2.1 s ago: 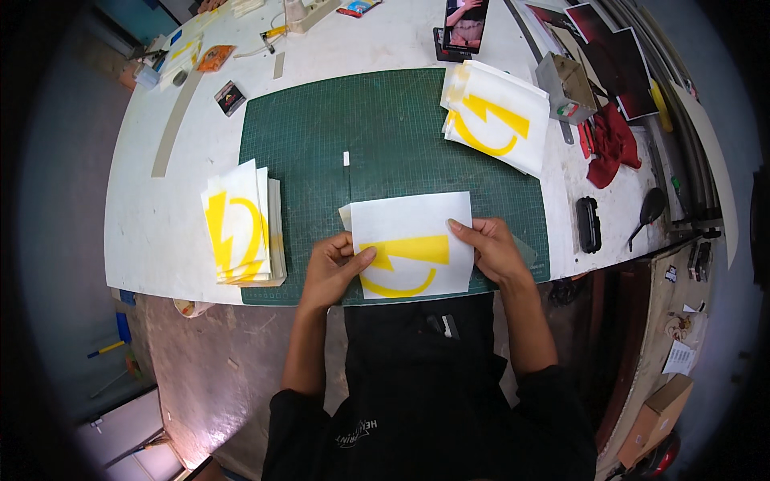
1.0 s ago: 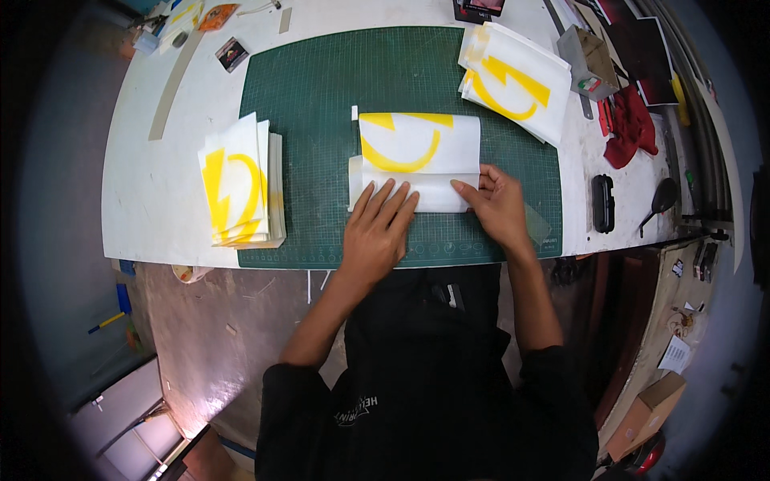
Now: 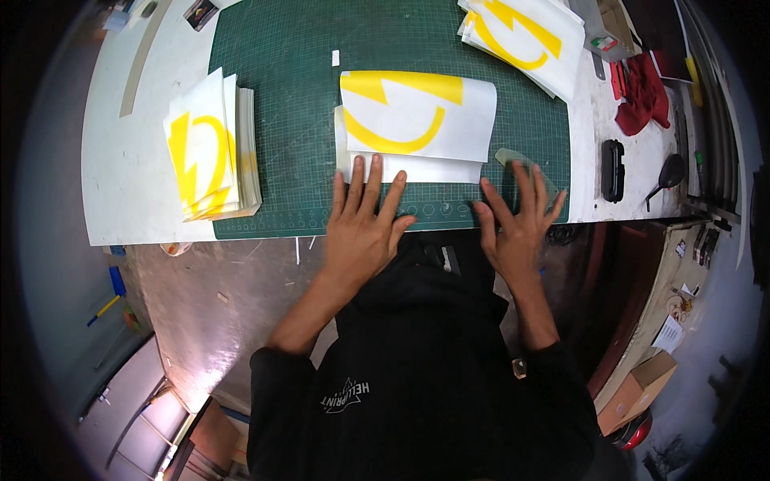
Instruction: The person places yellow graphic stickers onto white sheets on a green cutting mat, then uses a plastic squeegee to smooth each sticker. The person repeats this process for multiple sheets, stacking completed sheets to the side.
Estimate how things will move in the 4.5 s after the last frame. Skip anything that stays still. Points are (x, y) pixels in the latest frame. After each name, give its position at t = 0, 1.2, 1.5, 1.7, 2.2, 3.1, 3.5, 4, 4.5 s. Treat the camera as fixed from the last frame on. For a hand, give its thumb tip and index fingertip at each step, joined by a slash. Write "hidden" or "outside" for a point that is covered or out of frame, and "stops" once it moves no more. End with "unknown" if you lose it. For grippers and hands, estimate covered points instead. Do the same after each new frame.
left hand: (410, 217)/(398, 173) (409, 182)/(383, 69) (396, 166)/(396, 113) (383, 157)/(383, 125) (382, 181)/(385, 161) (373, 196)/(377, 170) (383, 183)/(374, 169) (391, 167)/(384, 108) (393, 165)/(377, 101)
right hand: (471, 207)/(484, 179) (471, 105)/(481, 71) (453, 157)/(450, 127) (452, 156)/(447, 130) (450, 177)/(441, 159) (433, 190)/(427, 166) (462, 187)/(462, 167) (450, 140)/(443, 111) (456, 136)/(465, 97)

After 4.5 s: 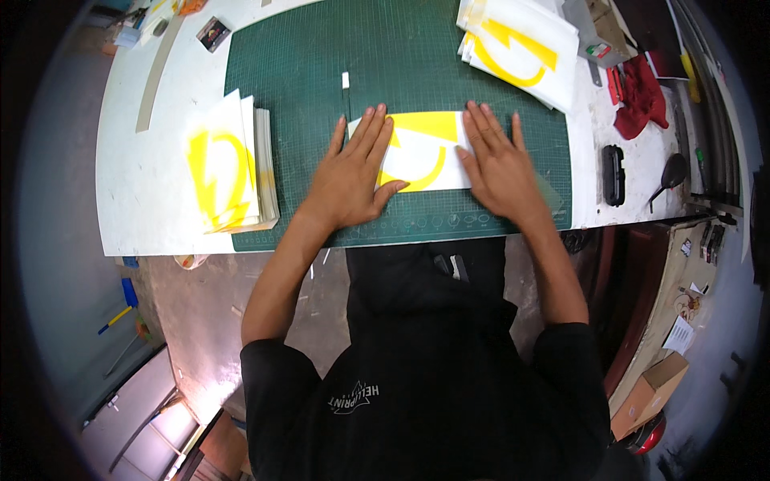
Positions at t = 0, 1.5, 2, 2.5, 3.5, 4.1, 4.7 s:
white sheet with yellow lightning logo: (423, 152) (418, 150) (419, 152) (419, 150) (422, 153) (425, 149) (187, 108)
translucent plastic squeegee: (547, 192) (432, 123) (514, 164) (409, 151) (428, 218) (522, 185) (536, 198)
left hand: (402, 180)/(385, 120) (409, 186)/(376, 126) (408, 187)/(377, 127) (391, 123)/(395, 91) (424, 172)/(420, 130) (428, 225)/(432, 155) (179, 213)/(168, 206)
right hand: (460, 151)/(467, 113) (440, 135)/(443, 116) (517, 177)/(523, 160) (457, 157)/(443, 143) (465, 218)/(448, 204) (540, 192)/(547, 172) (523, 95)/(519, 83)

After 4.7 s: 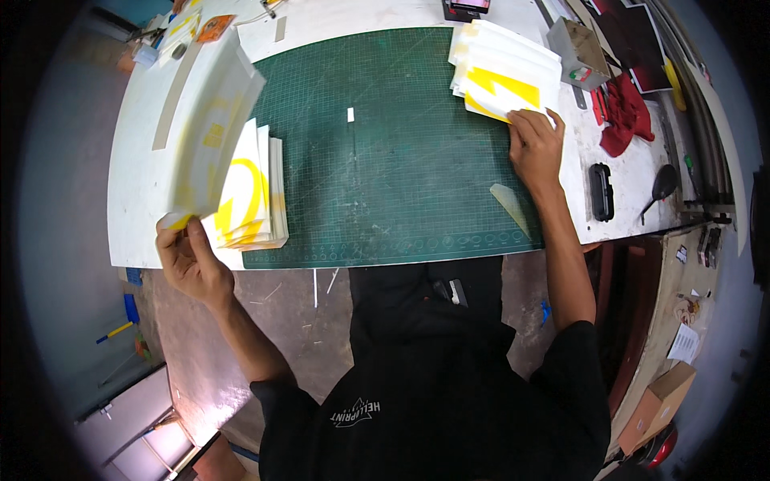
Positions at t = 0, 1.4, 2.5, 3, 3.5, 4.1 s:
white sheet with yellow lightning logo: (214, 126) (238, 184) stops
white sheet with yellow lightning logo: (508, 75) (425, 211) (424, 201) (420, 170) (413, 178) (421, 196)
left hand: (199, 219)/(190, 211) (348, 200)/(354, 196) (367, 172)/(390, 171) (386, 202)/(352, 166) (408, 235)/(421, 212) (401, 263)/(398, 233)
right hand: (514, 126)/(509, 115) (501, 203)/(499, 202) (485, 207)/(469, 187) (457, 187)/(464, 174) (448, 228)/(446, 212) (450, 252)/(453, 236)

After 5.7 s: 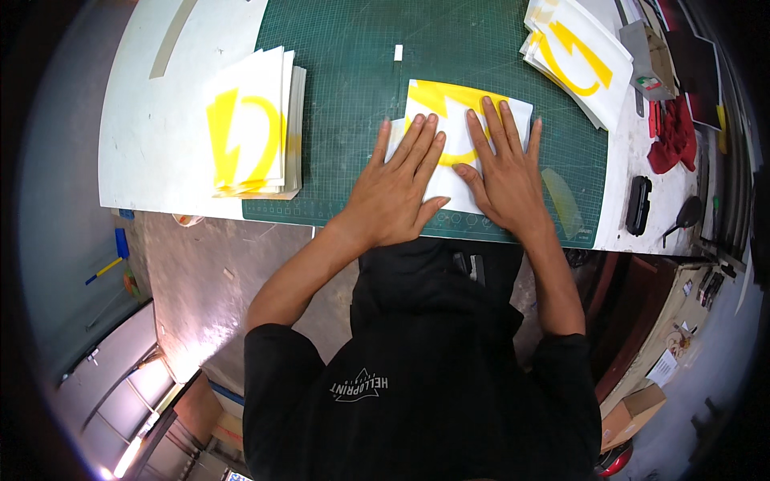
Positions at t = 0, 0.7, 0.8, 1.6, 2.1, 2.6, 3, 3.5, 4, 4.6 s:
white sheet with yellow lightning logo: (463, 147) (462, 146) (465, 147) (468, 149) (451, 151) (452, 158) stops
left hand: (446, 200)/(438, 136) (449, 211)/(430, 97) (443, 216)/(429, 91) (441, 205)/(435, 83) (414, 191)/(433, 173) (423, 215)/(431, 186) (421, 216)/(431, 187) (413, 224)/(418, 187) (423, 206)/(418, 187) (432, 190)/(429, 127)
right hand: (460, 161)/(471, 113) (446, 153)/(452, 101) (425, 145)/(426, 92) (507, 217)/(534, 175) (483, 196)/(473, 176) (472, 221)/(476, 196) (474, 220)/(478, 196) (479, 220)/(479, 194) (499, 212)/(503, 193) (483, 165)/(478, 130)

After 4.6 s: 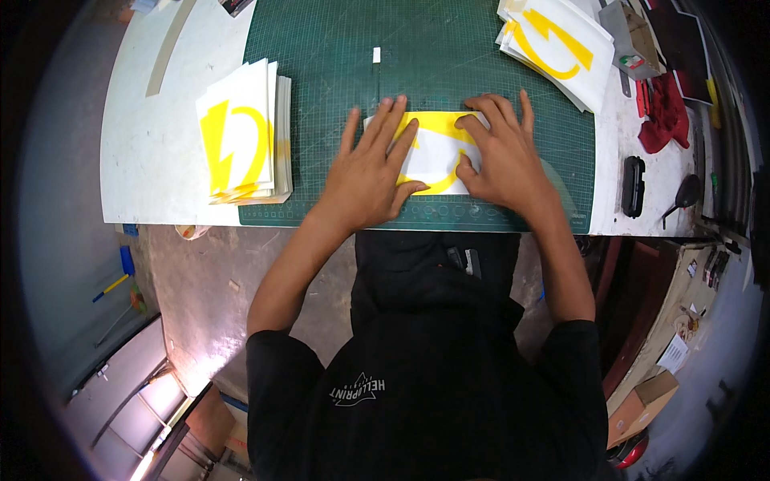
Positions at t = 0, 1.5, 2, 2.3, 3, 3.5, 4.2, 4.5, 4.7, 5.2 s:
white sheet with yellow lightning logo: (438, 153) (446, 150) (453, 154) (446, 158) (442, 147) (439, 141) (438, 139) (282, 53) (210, 105) (241, 131)
white sheet with yellow lightning logo: (557, 44) (557, 44) (557, 44) (557, 44) (557, 44) (557, 44) (557, 44) (563, 39) (561, 39) (444, 156)
translucent plastic squeegee: (558, 188) (438, 162) (549, 167) (433, 133) (440, 240) (443, 192) (543, 174) (550, 190) stops
left hand: (420, 185)/(414, 123) (428, 182)/(405, 120) (457, 206)/(408, 146) (424, 85)/(456, 97) (443, 163)/(438, 115) (437, 190)/(443, 129) (448, 214)/(451, 185) (230, 130)/(230, 117) (218, 172)/(220, 158) (329, 205)/(349, 184)
right hand: (469, 157)/(462, 123) (445, 189)/(447, 170) (545, 187)/(556, 164) (457, 150)/(445, 137) (466, 250)/(456, 239) (472, 208)/(455, 189) (554, 173)/(570, 151) (562, 93)/(563, 75) (560, 91)/(559, 87) (477, 215)/(472, 212)

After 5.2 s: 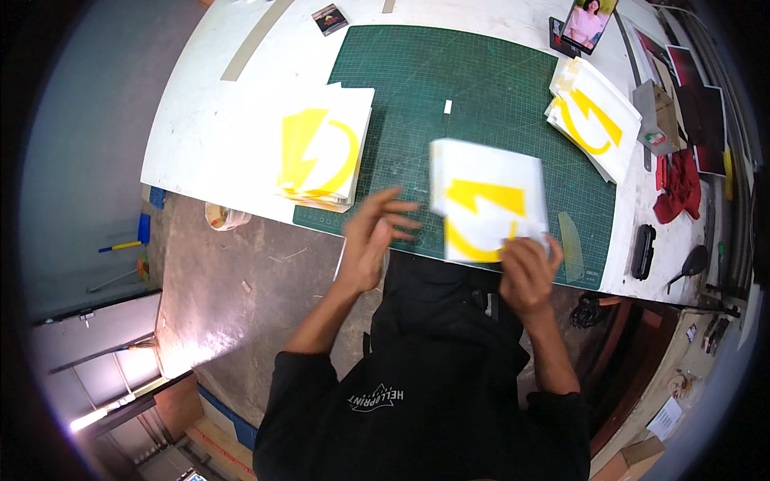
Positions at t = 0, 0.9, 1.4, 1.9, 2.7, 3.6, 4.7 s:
white sheet with yellow lightning logo: (488, 202) (509, 231) (501, 214) (506, 208) (504, 174) stops
left hand: (392, 219)/(407, 208) (450, 212)/(458, 205) (447, 188)/(465, 198) (454, 156)/(475, 170) (466, 226)/(489, 207) (484, 256)/(479, 211) (474, 235)/(484, 129)
right hand: (507, 257)/(503, 253) (547, 240)/(539, 222) (523, 215)/(514, 203) (569, 225)/(539, 202) (539, 236)/(554, 212) (552, 216)/(573, 190) (540, 186)/(556, 154)

